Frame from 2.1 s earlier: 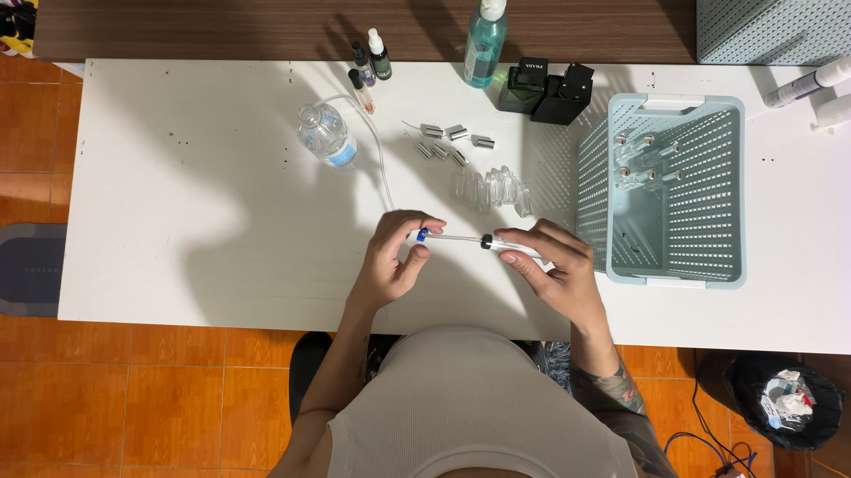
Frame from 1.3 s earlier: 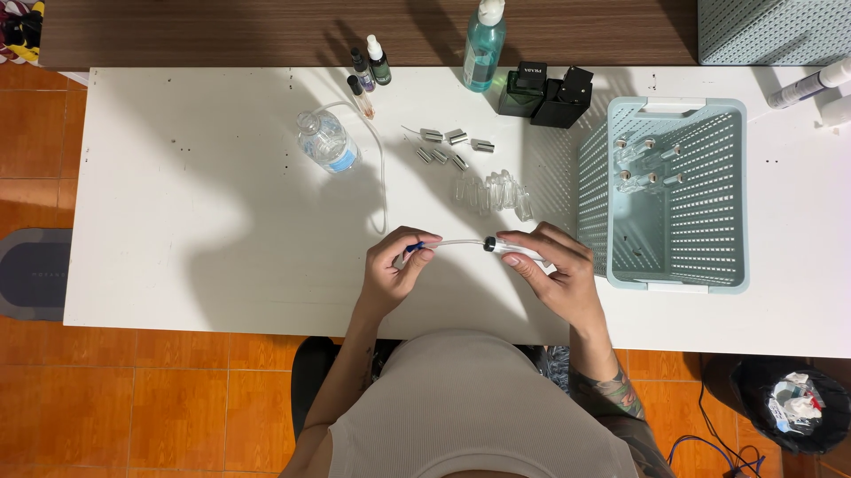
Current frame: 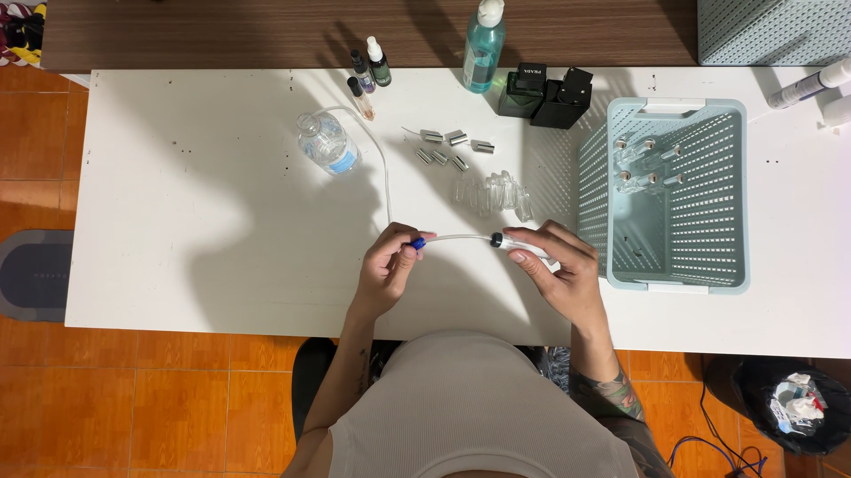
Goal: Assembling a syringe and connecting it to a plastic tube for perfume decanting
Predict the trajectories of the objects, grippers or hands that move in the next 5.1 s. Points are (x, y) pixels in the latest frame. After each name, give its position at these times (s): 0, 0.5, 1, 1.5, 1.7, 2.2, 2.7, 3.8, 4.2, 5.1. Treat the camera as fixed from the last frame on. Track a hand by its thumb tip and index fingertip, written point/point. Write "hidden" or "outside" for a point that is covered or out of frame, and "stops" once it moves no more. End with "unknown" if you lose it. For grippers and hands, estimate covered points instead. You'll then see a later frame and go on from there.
clear plastic syringe with white plunger: (524, 247) (525, 247) (523, 246) (520, 242) (518, 239) (517, 235) (519, 235) (473, 243) (459, 245) (421, 245)
clear plastic tube with blue clamp: (416, 243) (406, 240) (413, 239) (411, 228) (411, 231) (412, 228) (412, 231) (381, 232) (366, 229) (339, 208)
left hand: (409, 246)/(430, 236) (410, 244)/(398, 236) (414, 245)/(411, 226) (411, 235)/(398, 211) (415, 235)/(404, 228) (397, 236)/(403, 222) (399, 236)/(412, 223) (369, 234)/(385, 220) (406, 274)/(410, 248) (386, 240)/(423, 228)
right hand: (507, 251)/(504, 234) (508, 252)/(504, 234) (508, 251)/(503, 232) (506, 242)/(505, 226) (502, 241)/(503, 222) (502, 237)/(506, 219) (503, 238)/(507, 217) (474, 249)/(467, 227) (454, 257)/(464, 219) (447, 270)/(456, 278)

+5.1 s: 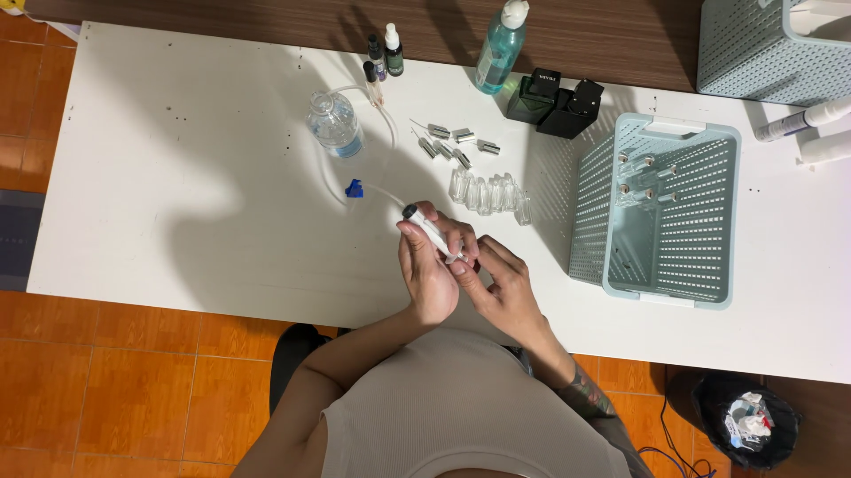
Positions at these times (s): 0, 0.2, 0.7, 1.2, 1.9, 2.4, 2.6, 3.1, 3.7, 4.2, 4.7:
clear plastic tube with blue clamp: (355, 190) (354, 191) (355, 187) (361, 180) (355, 175) (352, 174) (350, 174) (351, 173) (353, 172) (360, 169) (364, 170)
left hand: (400, 227)/(437, 219) (400, 222)/(435, 215) (394, 216)/(430, 212) (398, 210)/(431, 208) (390, 203)/(422, 203) (382, 203)/(416, 202) (382, 201)/(413, 201) (382, 201)/(413, 201) (383, 204)/(417, 204) (391, 212)/(425, 215) (395, 214)/(427, 219)
right hand: (458, 263)/(464, 271) (456, 262)/(463, 277) (456, 262)/(454, 271) (463, 265)/(462, 274) (465, 273)/(461, 277) (463, 278)/(462, 282) (464, 279)/(463, 283) (463, 280)/(461, 283) (462, 281)/(458, 281) (459, 289)/(453, 285) (460, 290)/(455, 287)

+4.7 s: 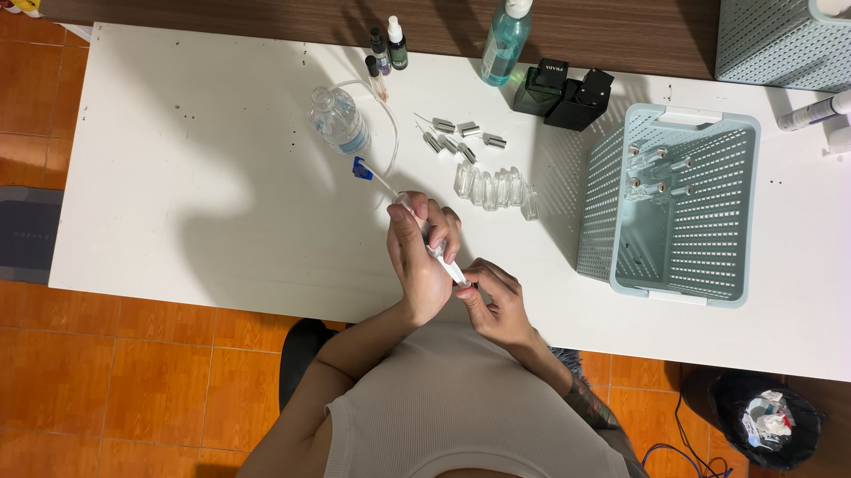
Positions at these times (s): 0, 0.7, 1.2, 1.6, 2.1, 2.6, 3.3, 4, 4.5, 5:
clear plastic tube with blue clamp: (362, 169) (361, 172) (361, 171) (362, 172) (361, 173) (366, 177) (371, 179) (377, 183) stops
left hand: (392, 214)/(425, 218) (393, 218)/(425, 219) (394, 217)/(426, 217) (393, 219)/(428, 219) (393, 223)/(429, 223) (396, 227)/(432, 227) (403, 228)/(440, 230) (409, 236)/(446, 238) stops
right hand: (461, 288)/(456, 285) (462, 292)/(460, 287) (466, 290)/(459, 287) (472, 289)/(464, 284) (469, 287)/(461, 285) (467, 284)/(460, 284) (462, 275)/(461, 283) stops

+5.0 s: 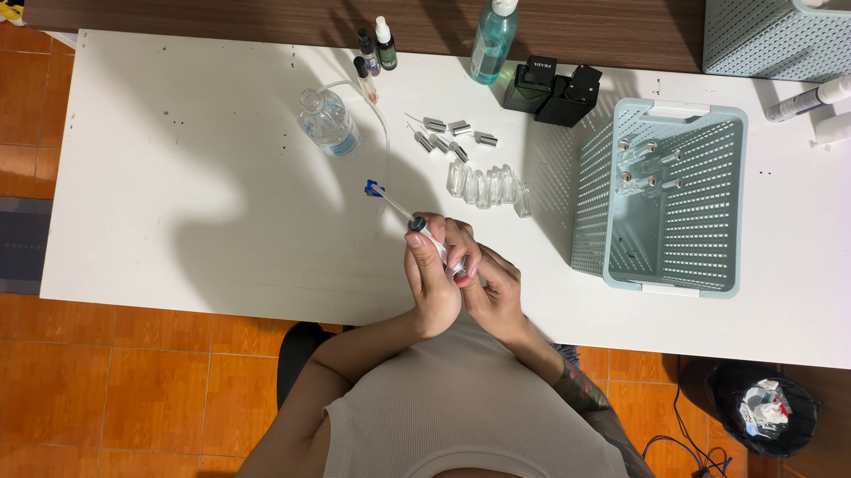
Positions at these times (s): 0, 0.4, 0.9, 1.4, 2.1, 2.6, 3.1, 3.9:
clear plastic tube with blue clamp: (374, 189) (375, 187) (371, 183) (374, 181) (364, 178) (361, 175) (357, 174) (347, 173)
left hand: (408, 237)/(447, 239) (409, 237)/(447, 240) (401, 228)/(437, 233) (402, 226)/(441, 230) (388, 223)/(427, 228) (384, 220)/(422, 223) (379, 217)/(418, 220) (367, 213)/(407, 216)

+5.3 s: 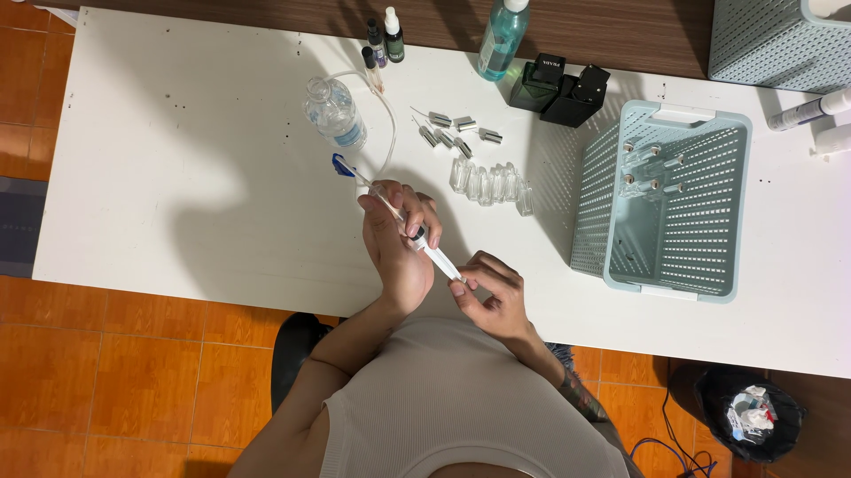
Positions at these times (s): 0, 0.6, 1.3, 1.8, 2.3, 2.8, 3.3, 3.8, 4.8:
clear plastic syringe with white plunger: (420, 239) (423, 239) (490, 232) (567, 248) (584, 244) (588, 243) (595, 234) (603, 237) (515, 233)
clear plastic tube with blue clamp: (343, 166) (342, 167) (392, 196) (449, 217) (424, 218) (428, 229) (436, 236) (447, 238) (446, 225)
left hand: (360, 204)/(400, 205) (361, 204)/(401, 205) (430, 208)/(453, 191) (511, 278)/(523, 263) (495, 249)/(500, 242) (497, 253)/(508, 254) (505, 263)/(517, 270) (510, 272)/(520, 288) (453, 241)/(475, 254)
right hand: (454, 279)/(451, 281) (458, 279)/(455, 281) (477, 291)/(509, 216) (547, 253)/(548, 232) (568, 256)/(570, 210) (581, 259)/(584, 199) (588, 249)/(568, 227) (595, 249)/(582, 239) (484, 251)/(484, 224)

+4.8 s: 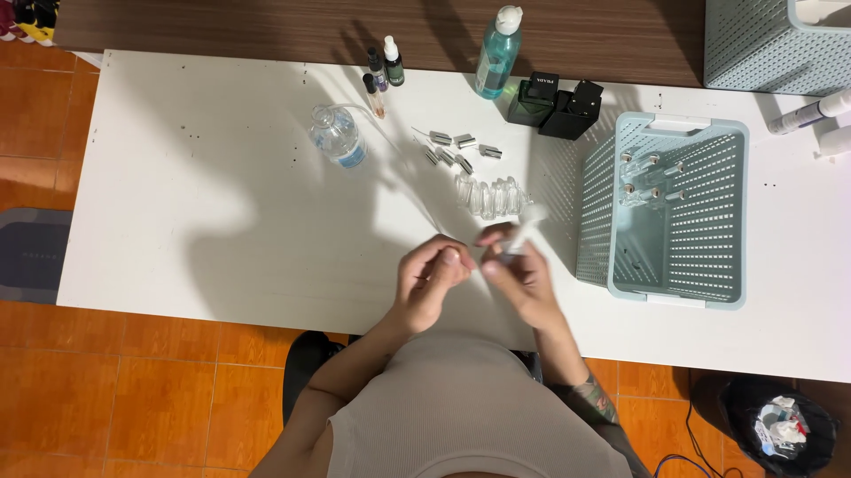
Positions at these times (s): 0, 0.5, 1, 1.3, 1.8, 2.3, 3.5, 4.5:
clear plastic syringe with white plunger: (513, 244) (491, 258) (494, 263) (494, 259) (496, 262) (500, 257) (502, 260) (500, 252)
clear plastic tube with blue clamp: (445, 239) (450, 266) (460, 259) (461, 261) (468, 272) stops
left hand: (453, 254)/(475, 266) (423, 246)/(458, 245) (460, 261)/(470, 237) (453, 255)/(471, 243) (466, 263)/(483, 259) (472, 270)/(489, 269) (474, 272)/(493, 269) (470, 270)/(497, 262)
right hand: (484, 263)/(483, 236) (463, 276)/(460, 257) (473, 270)/(463, 256) (473, 274)/(462, 263) (470, 279)/(465, 271) (475, 276)/(471, 270) stops

